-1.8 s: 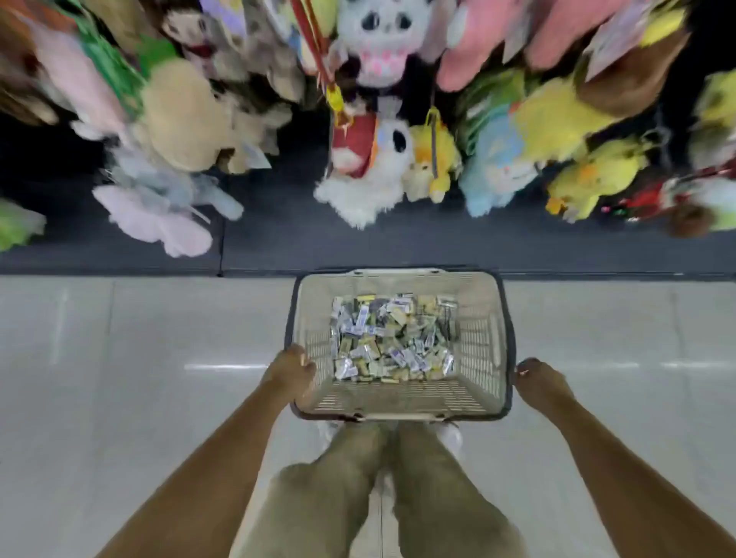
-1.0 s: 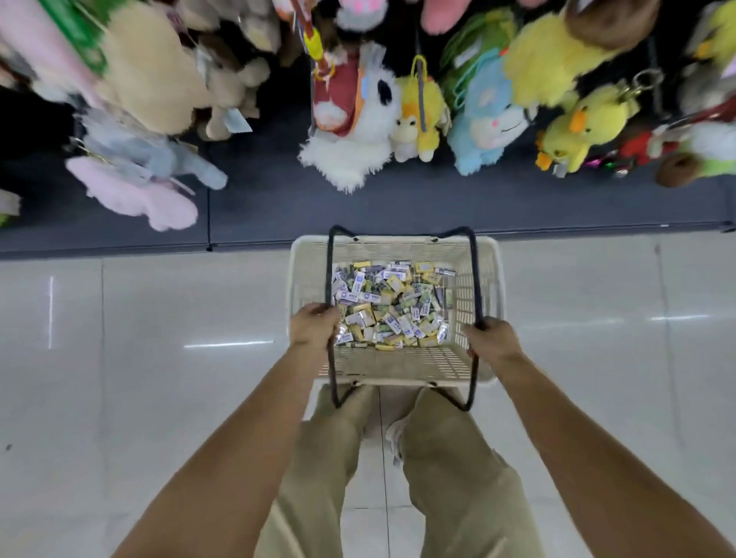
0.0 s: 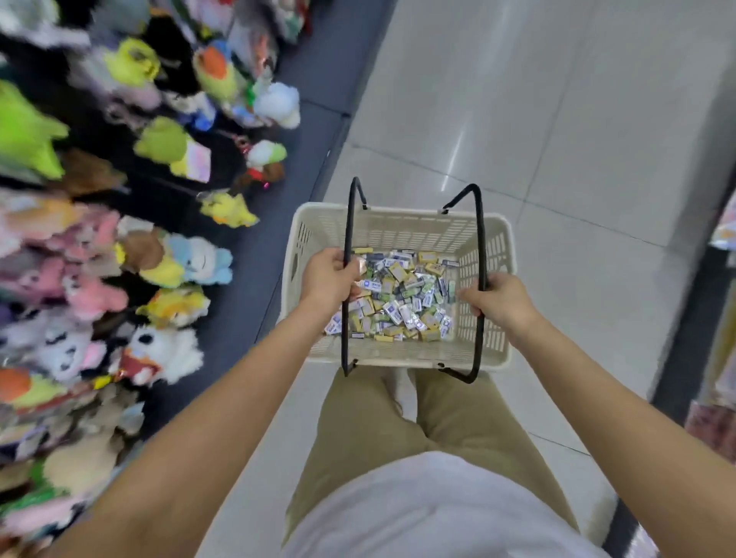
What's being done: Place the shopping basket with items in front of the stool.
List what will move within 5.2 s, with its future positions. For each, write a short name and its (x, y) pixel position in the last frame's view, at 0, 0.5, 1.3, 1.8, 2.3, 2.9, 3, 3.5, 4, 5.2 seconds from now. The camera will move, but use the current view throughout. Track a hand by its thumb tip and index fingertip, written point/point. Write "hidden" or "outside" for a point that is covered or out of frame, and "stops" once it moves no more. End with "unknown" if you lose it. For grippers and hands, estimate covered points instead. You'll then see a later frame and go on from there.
beige shopping basket with black handles: (398, 288) (541, 43) outside outside outside outside outside outside outside outside
left hand: (353, 259)/(353, 264) (491, 1)/outside outside outside outside outside outside outside outside outside
right hand: (457, 293)/(470, 295) (604, 58)/(619, 58) outside outside outside outside outside outside outside outside

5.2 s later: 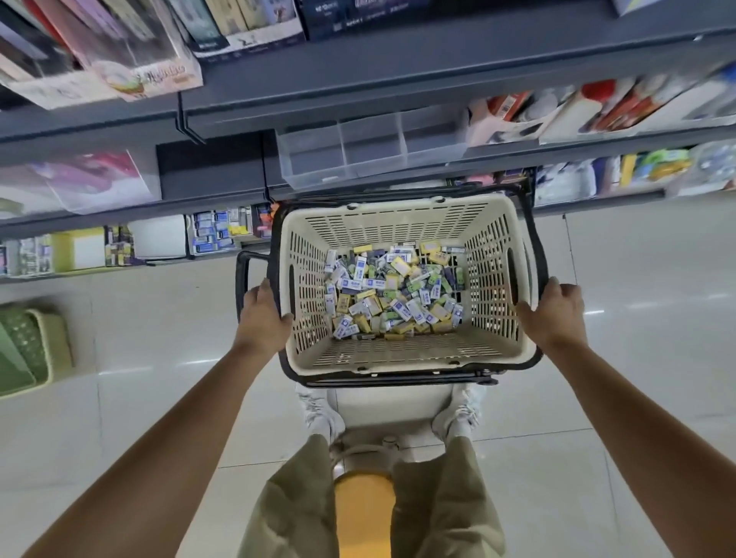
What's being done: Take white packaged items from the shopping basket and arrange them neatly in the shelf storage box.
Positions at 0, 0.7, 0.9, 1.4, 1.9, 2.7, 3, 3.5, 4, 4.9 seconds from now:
white eraser with blue label: hidden hidden hidden hidden hidden hidden hidden hidden (347, 255) (290, 185)
white eraser with blue label: hidden hidden hidden hidden hidden hidden (363, 268) (350, 262) (310, 227) (272, 187)
white eraser with blue label: hidden hidden hidden (411, 299) (370, 282) (363, 276) (350, 255) (342, 247) (295, 224) (258, 187)
left hand: (286, 312)/(271, 283) (375, 302)/(373, 284) (384, 297)/(381, 283) (409, 310)/(409, 293) (370, 292)/(371, 288) (375, 281)/(367, 280) (360, 255)/(360, 254) (356, 252)/(355, 247) (313, 227)/(314, 218) (274, 187)/(272, 177)
right hand: (522, 302)/(543, 294) (414, 315)/(417, 298) (407, 320)/(411, 296) (403, 307)/(406, 300) (419, 302)/(427, 297) (390, 303)/(403, 302) (367, 271)/(374, 278) (379, 282)/(376, 276) (349, 252)/(347, 245) (297, 175)/(291, 172)

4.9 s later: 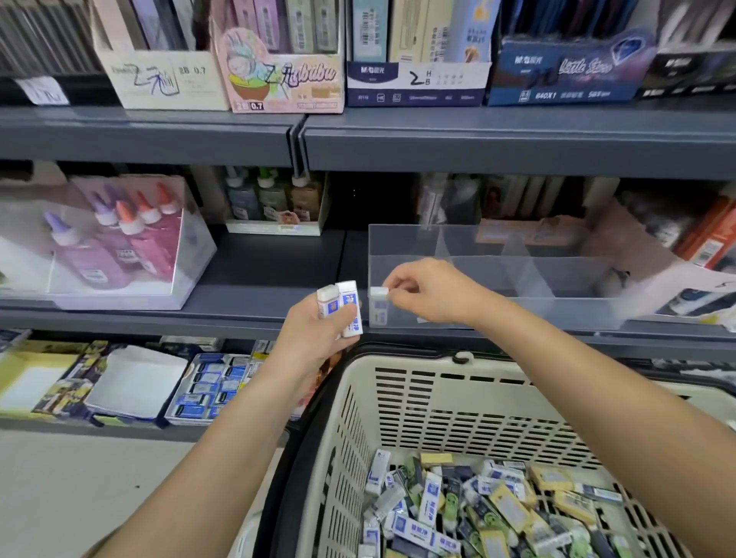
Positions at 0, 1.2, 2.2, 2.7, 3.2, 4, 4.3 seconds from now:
white eraser with blue label: (350, 307) (379, 291) hidden hidden hidden hidden hidden
white eraser with blue label: (329, 303) (330, 294) (378, 291) hidden hidden hidden hidden
left hand: (352, 307)/(355, 293) (337, 300)/(341, 280) (366, 319)/(367, 289) (369, 315)/(363, 281) (400, 429)/(419, 421) (437, 469)/(428, 434) (486, 505)/(471, 500)
right hand: (390, 298)/(380, 295) (383, 279)/(377, 281) (373, 284)/(372, 281) (376, 300)/(377, 258) (437, 507)/(431, 466) (463, 545)/(442, 499) (481, 514)/(472, 491)

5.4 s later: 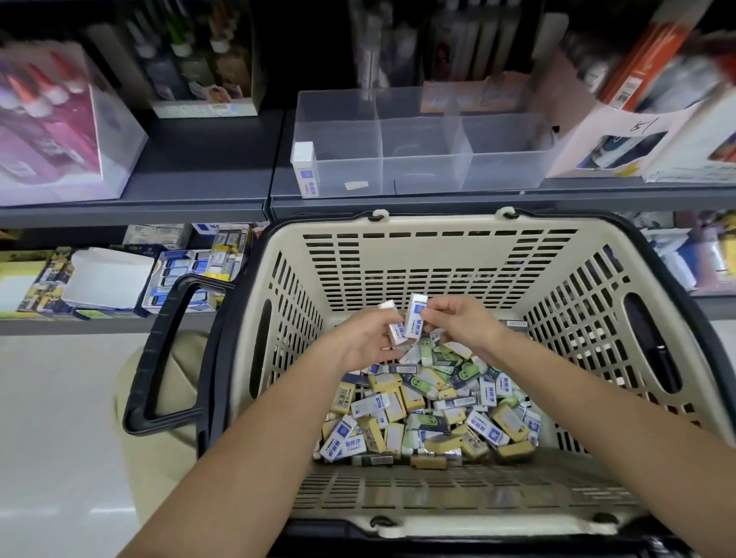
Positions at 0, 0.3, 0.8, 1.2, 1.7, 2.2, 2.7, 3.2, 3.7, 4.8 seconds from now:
white eraser with blue label: hidden hidden hidden hidden (375, 350) (384, 339) (385, 250) (328, 113) (308, 149) hidden
white eraser with blue label: hidden hidden (416, 341) (397, 336) (348, 311) (353, 319) (367, 237) (270, 150) (279, 157) (309, 144)
white eraser with blue label: (415, 315) (366, 309) (364, 312) (368, 322) (332, 313) (337, 280) (345, 231) (246, 152) (254, 160) (238, 147)
white eraser with blue label: (393, 323) (372, 330) (365, 336) (370, 350) (342, 339) (342, 341) (338, 270) (258, 189) (263, 192) (248, 182)
left hand: (411, 320)/(418, 319) (383, 315)/(380, 311) (381, 319)/(377, 321) (394, 324)/(391, 332) (353, 315)/(356, 311) (360, 316)/(359, 311) (378, 234)/(372, 224) (274, 152)/(265, 135) (280, 156)/(273, 143) (262, 155)/(259, 147)
right hand: (418, 315)/(411, 313) (409, 335)/(407, 334) (423, 349)/(419, 331) (408, 328)/(403, 325) (394, 329)/(387, 325) (394, 337)/(391, 331) (381, 254)/(381, 238) (334, 110)/(332, 101) (314, 135)/(311, 145) (310, 131)/(305, 135)

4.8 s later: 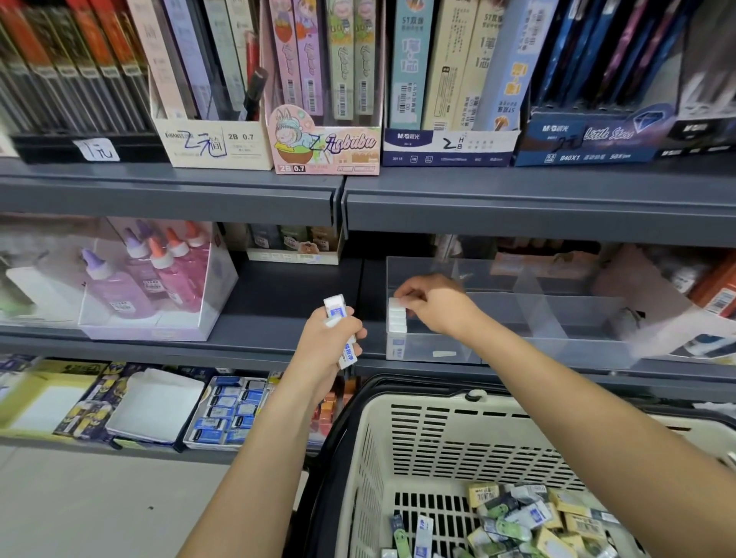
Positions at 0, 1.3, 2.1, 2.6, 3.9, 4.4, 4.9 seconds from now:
white eraser with blue label: (336, 312) (403, 286) (397, 300) hidden hidden hidden hidden
white eraser with blue label: (347, 352) (355, 335) (368, 313) (415, 300) (413, 340) stops
left hand: (357, 321)/(355, 312) (349, 305)/(353, 307) (367, 311)/(362, 298) (397, 320)/(378, 293) (380, 489)/(388, 478) stops
right hand: (400, 297)/(393, 298) (409, 279)/(404, 273) (412, 295)/(399, 292) (424, 284)/(418, 285) outside outside outside/(427, 549)

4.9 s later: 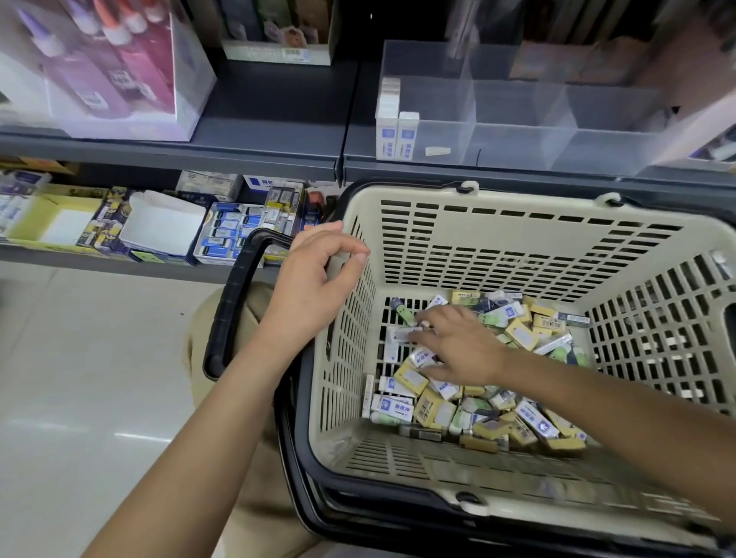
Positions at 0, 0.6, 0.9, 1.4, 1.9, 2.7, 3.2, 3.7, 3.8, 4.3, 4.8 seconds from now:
white eraser with blue label: hidden hidden hidden hidden (438, 299) (510, 285) (503, 230) (465, 133) (454, 108) (412, 106) (408, 108)
white eraser with blue label: (393, 407) (393, 407) (393, 407) (400, 404) (442, 310) (506, 261) (515, 238) (420, 143) (399, 115) (354, 85) (379, 69)
white eraser with blue label: hidden hidden hidden hidden hidden (427, 242) (446, 224) (383, 151) (366, 127) (337, 121) (343, 117)
white eraser with blue label: hidden hidden hidden hidden hidden (456, 295) (445, 286) (390, 219) (366, 205) (339, 195) (346, 187)
left hand: (358, 256)/(366, 252) (359, 258)/(366, 256) (357, 257)/(366, 254) (363, 256)/(372, 254) (439, 252)/(419, 221) (480, 247)/(479, 261) (500, 250)/(489, 248) (426, 155)/(423, 167) (412, 134)/(408, 147) (364, 127)/(374, 126) (378, 130)/(386, 121)
right hand: (419, 365)/(406, 332) (436, 405)/(410, 367) (427, 416)/(415, 373) (410, 409)/(405, 375) (427, 323)/(431, 307) (506, 252)/(494, 255) (519, 208)/(501, 199) (483, 120)/(480, 109) (473, 98)/(468, 87) (415, 93)/(410, 87) (416, 84)/(384, 66)

